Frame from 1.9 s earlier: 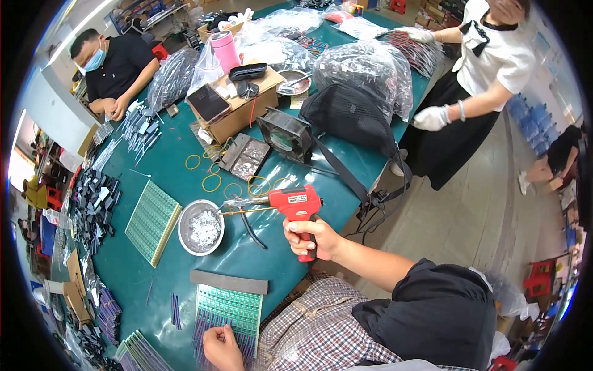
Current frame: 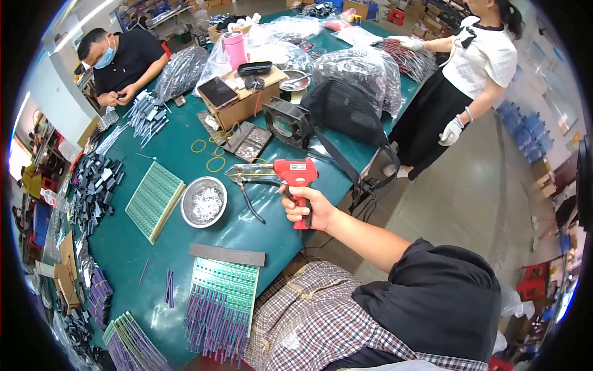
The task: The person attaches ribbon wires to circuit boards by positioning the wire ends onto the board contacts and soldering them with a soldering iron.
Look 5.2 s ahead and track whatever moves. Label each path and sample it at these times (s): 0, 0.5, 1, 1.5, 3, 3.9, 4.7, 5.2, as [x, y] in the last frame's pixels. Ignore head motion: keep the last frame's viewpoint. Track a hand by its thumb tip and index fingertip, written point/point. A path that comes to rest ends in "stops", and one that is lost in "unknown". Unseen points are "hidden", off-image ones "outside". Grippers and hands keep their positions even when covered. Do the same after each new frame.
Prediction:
red soldering gun: [290, 172] [285, 171] [288, 174] [294, 160] [309, 243] [300, 247] [284, 190] [253, 173]
short purple ribbon wire: hidden hidden hidden [164, 305] [229, 297] [229, 294] [230, 297] [232, 301]
right hand: [292, 188]/[282, 192] [289, 187]/[279, 190] [295, 191]/[285, 193] [305, 176]/[292, 177] [321, 277]/[307, 261] [315, 281]/[312, 270] [291, 233]/[288, 225] [261, 197]/[257, 195]

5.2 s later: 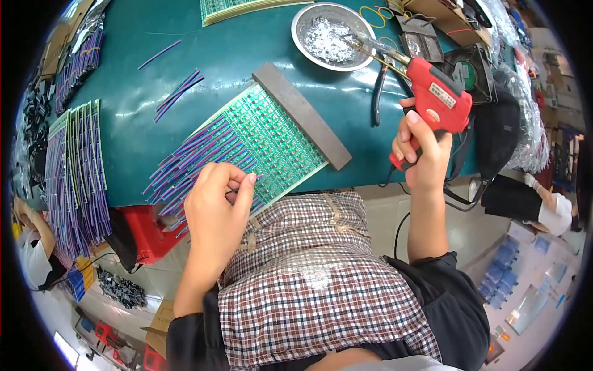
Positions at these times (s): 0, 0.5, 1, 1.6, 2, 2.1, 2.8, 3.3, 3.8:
red soldering gun: [429, 85] [425, 81] [411, 82] [378, 104] [390, 96] [394, 84] [402, 70] stops
left hand: [249, 177]/[239, 183] [251, 179]/[240, 185] [251, 179]/[240, 185] [256, 179]/[245, 184] [261, 174]/[249, 180] [263, 174]/[251, 180] [257, 180]/[243, 182] [254, 179]/[238, 183] [249, 175]/[235, 180]
right hand: [412, 113]/[402, 102] [416, 105]/[402, 95] [394, 120]/[402, 102] [385, 138]/[390, 110] [386, 122]/[392, 108] [387, 114]/[394, 104] [390, 93]/[386, 90] [389, 94]/[382, 88] [385, 91]/[378, 86]

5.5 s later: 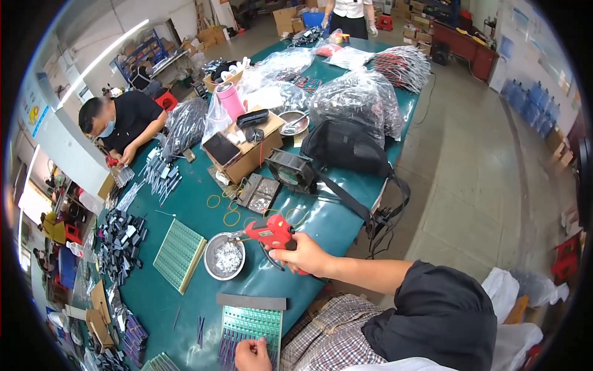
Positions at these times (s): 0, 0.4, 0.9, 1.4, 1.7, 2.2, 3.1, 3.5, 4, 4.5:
red soldering gun: [266, 232] [265, 239] [267, 221] [264, 224] [266, 230] [328, 286] [318, 293] stops
short purple ribbon wire: hidden hidden [267, 340] [261, 338] [259, 336] stops
right hand: [269, 254]/[269, 250] [269, 259]/[270, 255] [275, 238]/[273, 240] [273, 239]/[271, 241] [283, 255]/[278, 246] [343, 318]/[334, 307] [335, 321]/[333, 313] stops

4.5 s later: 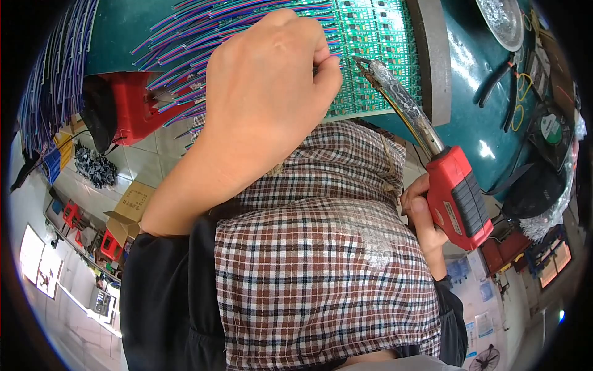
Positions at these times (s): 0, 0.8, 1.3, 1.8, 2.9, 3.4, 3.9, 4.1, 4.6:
short purple ribbon wire: [335, 56] [335, 55] [335, 55] [336, 56] [337, 59] [337, 61] [294, 75] stops
left hand: [329, 59]/[311, 60] [330, 58]/[310, 62] [325, 59]/[306, 61] [327, 60]/[306, 61] [327, 62]/[307, 63] [329, 62]/[307, 64] outside outside outside

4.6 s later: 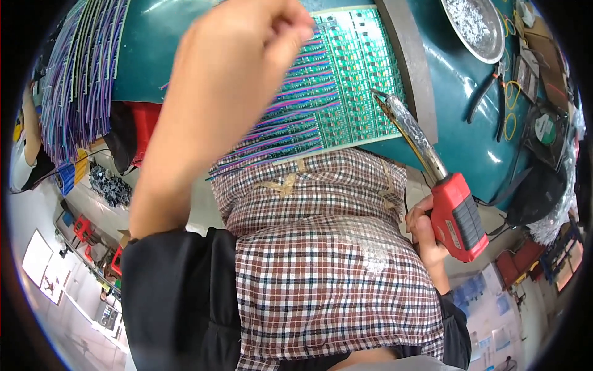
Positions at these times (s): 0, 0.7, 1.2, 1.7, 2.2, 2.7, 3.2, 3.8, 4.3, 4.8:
red soldering gun: [453, 195] [438, 192] [442, 193] [438, 195] [438, 192] [440, 199] [444, 199] [437, 198] [445, 199] [442, 200]
short purple ribbon wire: [309, 29] [333, 105] [333, 103] [334, 105] [334, 105] [335, 104] [335, 105] [335, 105] [335, 106] [307, 121]
left hand: [308, 34]/[298, 34] [326, 105]/[311, 112] [329, 104]/[313, 111] [330, 106]/[314, 111] [331, 106]/[315, 111] [331, 106]/[314, 113] [331, 107]/[316, 113] [330, 107]/[315, 113] [329, 108]/[315, 113] [298, 17]/[285, 15]
right hand: [412, 217]/[416, 207] [402, 223]/[408, 204] [403, 224]/[407, 208] [404, 220]/[410, 214] [401, 222]/[405, 213] [405, 224]/[410, 212] [404, 225]/[410, 215] [401, 228]/[405, 214] [408, 223]/[416, 218] [403, 226]/[407, 218]

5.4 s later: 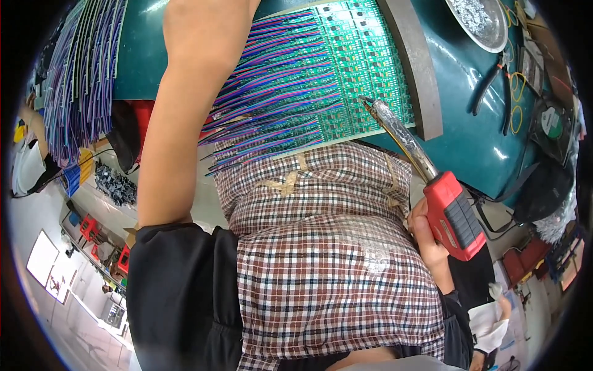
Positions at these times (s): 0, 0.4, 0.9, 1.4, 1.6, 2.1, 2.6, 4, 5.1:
short purple ribbon wire: hidden [338, 107] [337, 107] [337, 107] [337, 106] [339, 107] [339, 107] [339, 109] [307, 122]
left hand: outside [329, 106]/[313, 106] [329, 109]/[313, 112] [331, 109]/[315, 112] [332, 108]/[317, 111] [334, 108]/[318, 113] [333, 109]/[319, 114] [334, 111]/[319, 115] outside

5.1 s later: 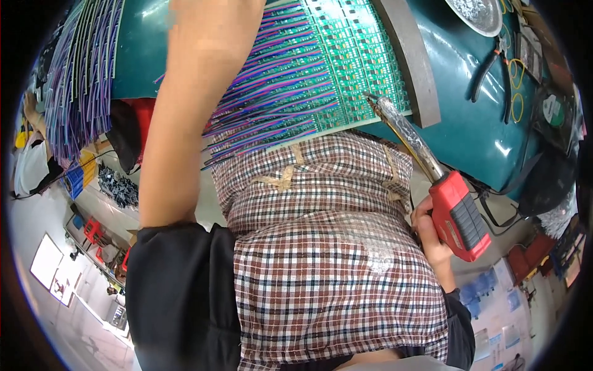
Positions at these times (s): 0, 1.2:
red soldering gun: [451, 194] [439, 187]
left hand: outside [327, 105]/[315, 112]

